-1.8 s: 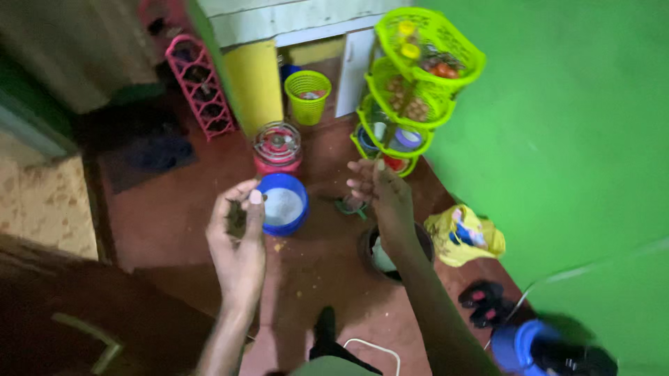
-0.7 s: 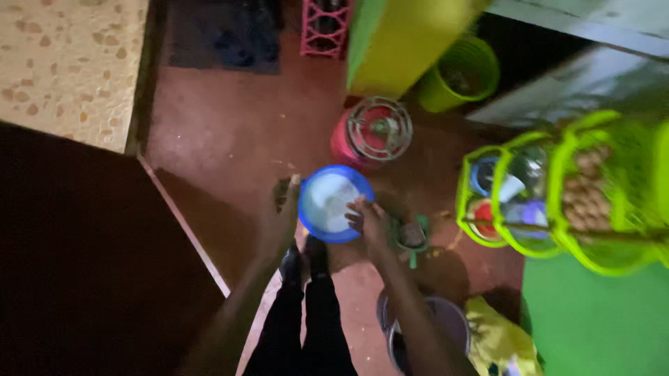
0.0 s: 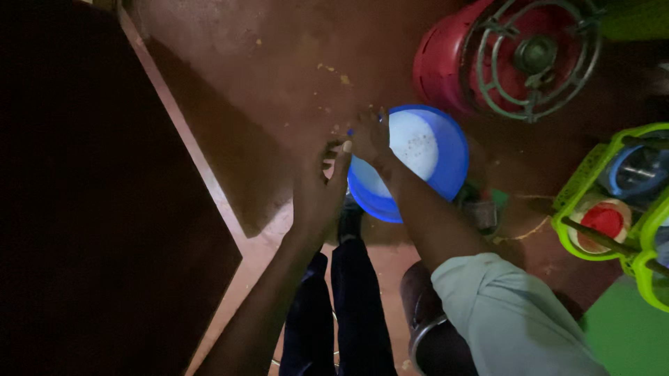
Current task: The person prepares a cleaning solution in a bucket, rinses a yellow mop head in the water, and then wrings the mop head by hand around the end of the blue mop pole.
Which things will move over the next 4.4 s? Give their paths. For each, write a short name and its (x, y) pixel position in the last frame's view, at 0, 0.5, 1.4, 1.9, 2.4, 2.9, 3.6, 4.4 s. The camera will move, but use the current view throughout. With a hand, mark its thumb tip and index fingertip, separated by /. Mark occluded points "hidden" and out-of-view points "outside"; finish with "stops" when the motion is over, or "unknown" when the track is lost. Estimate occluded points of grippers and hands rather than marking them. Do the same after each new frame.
blue plastic bucket: (408, 163) (420, 188) (457, 248) (467, 269) (547, 320) hidden hidden hidden
left hand: (350, 145)/(346, 139) (381, 162)/(379, 157) (507, 237)/(501, 224) outside/(456, 336) unknown
right hand: (337, 137)/(343, 113) (371, 179)/(392, 144) (486, 234)/(463, 248) (512, 276)/(478, 288) (655, 217)/(575, 276) unknown

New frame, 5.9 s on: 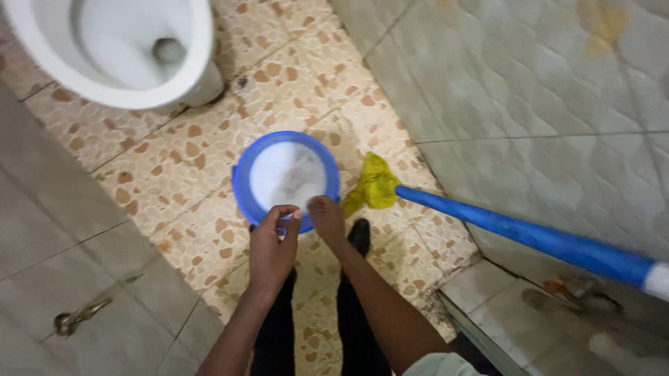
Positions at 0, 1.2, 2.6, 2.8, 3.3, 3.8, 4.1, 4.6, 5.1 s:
blue plastic bucket: (286, 182) (334, 180) stops
mop with blue pole and yellow cloth head: (502, 225) (482, 93) (115, 203) (41, 175) (59, 119) outside outside outside (92, 75)
left hand: (298, 212)/(296, 209) (348, 204)/(342, 196) (192, 177)/(236, 151) (104, 153)/(186, 116) (145, 109)/(207, 90) (297, 98)/(301, 106) (330, 111)/(321, 96) (312, 132)/(314, 141) (289, 174)/(286, 178)
right hand: (310, 204)/(312, 202) (436, 128)/(448, 134) outside outside outside outside outside outside (114, 70)/(160, 72)

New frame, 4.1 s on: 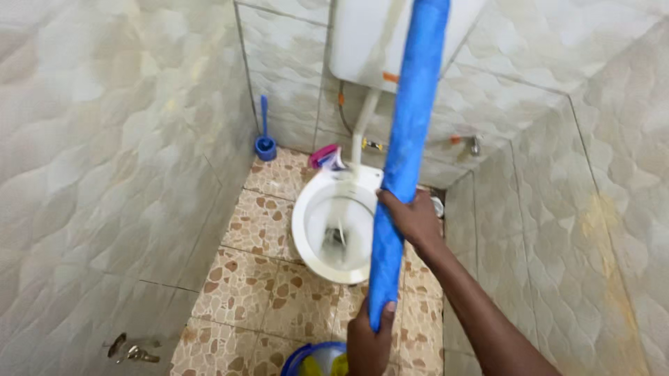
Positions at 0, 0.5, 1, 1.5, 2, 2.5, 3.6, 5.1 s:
mop with blue pole and yellow cloth head: (395, 209) (377, 217) (337, 224) (318, 225) (302, 223) (301, 223) (293, 223) (292, 257)
left hand: (391, 301)/(388, 293) (374, 303)/(367, 308) (337, 314)/(328, 316) (321, 316)/(304, 297) (303, 285)/(294, 279) (300, 258)/(292, 253) (301, 237)/(293, 237) (276, 308)/(275, 315)
right hand: (382, 191)/(389, 203) (363, 199)/(370, 207) (322, 220)/(331, 231) (303, 232)/(310, 240) (293, 229)/(296, 235) (310, 231)/(314, 232) (311, 275)/(313, 275) (302, 320)/(299, 320)

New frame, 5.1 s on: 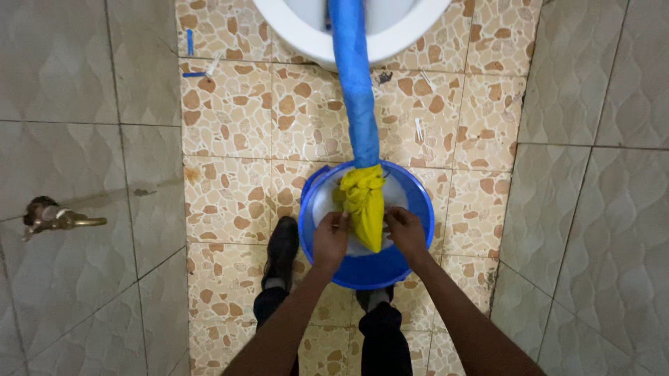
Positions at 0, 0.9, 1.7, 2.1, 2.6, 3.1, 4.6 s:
mop with blue pole and yellow cloth head: (360, 115) (378, 154) (371, 169) (344, 163) (345, 160) (329, 162) (322, 154)
left hand: (347, 212)/(346, 217) (354, 222)/(349, 217) (343, 214)/(341, 218) (333, 219)/(330, 220) (328, 220)/(325, 217) (336, 212)/(338, 205) (335, 221)/(342, 211)
right hand: (388, 215)/(382, 212) (365, 203)/(366, 197) (361, 216)/(363, 209) (352, 217)/(353, 211) (368, 224)/(369, 212) (349, 234)/(349, 227) (390, 215)/(377, 210)

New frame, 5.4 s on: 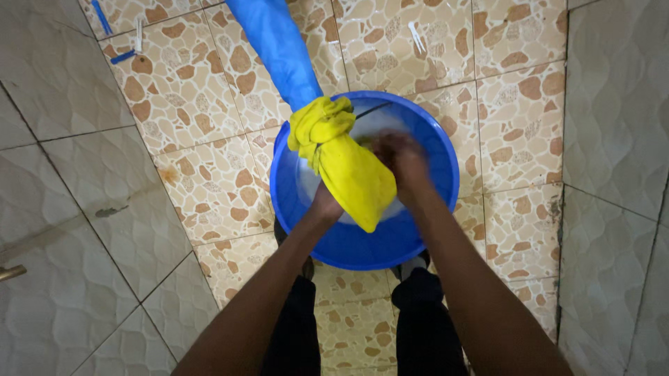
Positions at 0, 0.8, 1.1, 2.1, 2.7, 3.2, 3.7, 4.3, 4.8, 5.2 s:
mop with blue pole and yellow cloth head: (299, 86) (294, 94) (300, 92) (291, 71) (271, 78) (273, 85) (283, 87) (269, 93) (278, 90) (287, 87)
left hand: (362, 182)/(359, 160) (335, 205)/(336, 185) (325, 179)/(329, 182) (333, 187)/(344, 175) (337, 148)/(337, 148) (334, 141)/(337, 140) (340, 151)/(341, 151) (345, 166)/(345, 157) (355, 166)/(352, 161) (360, 163)/(355, 159)
right hand: (388, 141)/(375, 138) (382, 170)/(377, 173) (375, 144)/(375, 145) (365, 161)/(383, 168) (376, 153)/(377, 145) (352, 164)/(357, 156) (366, 166)/(373, 161) (363, 183)/(362, 178) (380, 156)/(390, 162) (375, 161)/(380, 163)

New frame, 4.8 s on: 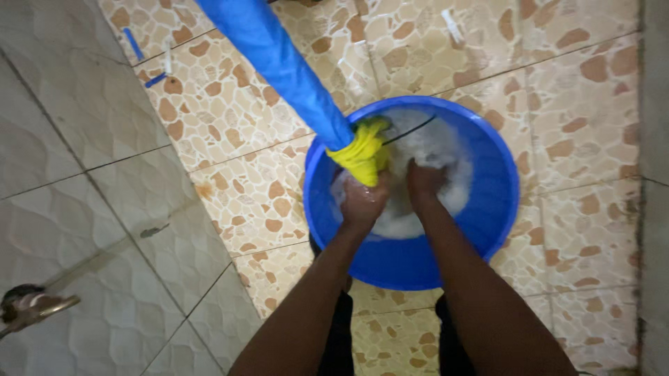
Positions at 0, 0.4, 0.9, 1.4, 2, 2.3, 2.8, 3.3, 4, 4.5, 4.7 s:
mop with blue pole and yellow cloth head: (306, 94) (315, 90) (303, 91) (314, 98) (349, 101) (345, 96) (348, 101) (374, 102) (346, 105) (361, 110) (370, 108)
left hand: (384, 170)/(381, 164) (389, 167)/(384, 163) (390, 174)/(381, 164) (381, 171)/(379, 157) (388, 177)/(372, 173) (385, 176)/(374, 169) (384, 177)/(386, 171) (395, 180)/(380, 169) (391, 189)/(382, 179) (394, 184)/(387, 173) (397, 178)/(381, 175)
right hand: (412, 158)/(424, 163) (407, 163)/(412, 165) (438, 201)/(435, 190) (382, 164)/(393, 126) (394, 161)/(398, 148) (387, 161)/(385, 152) (390, 163)/(385, 148) (393, 164)/(396, 153) (393, 194)/(395, 198) (404, 152)/(407, 148) (404, 152)/(405, 145)

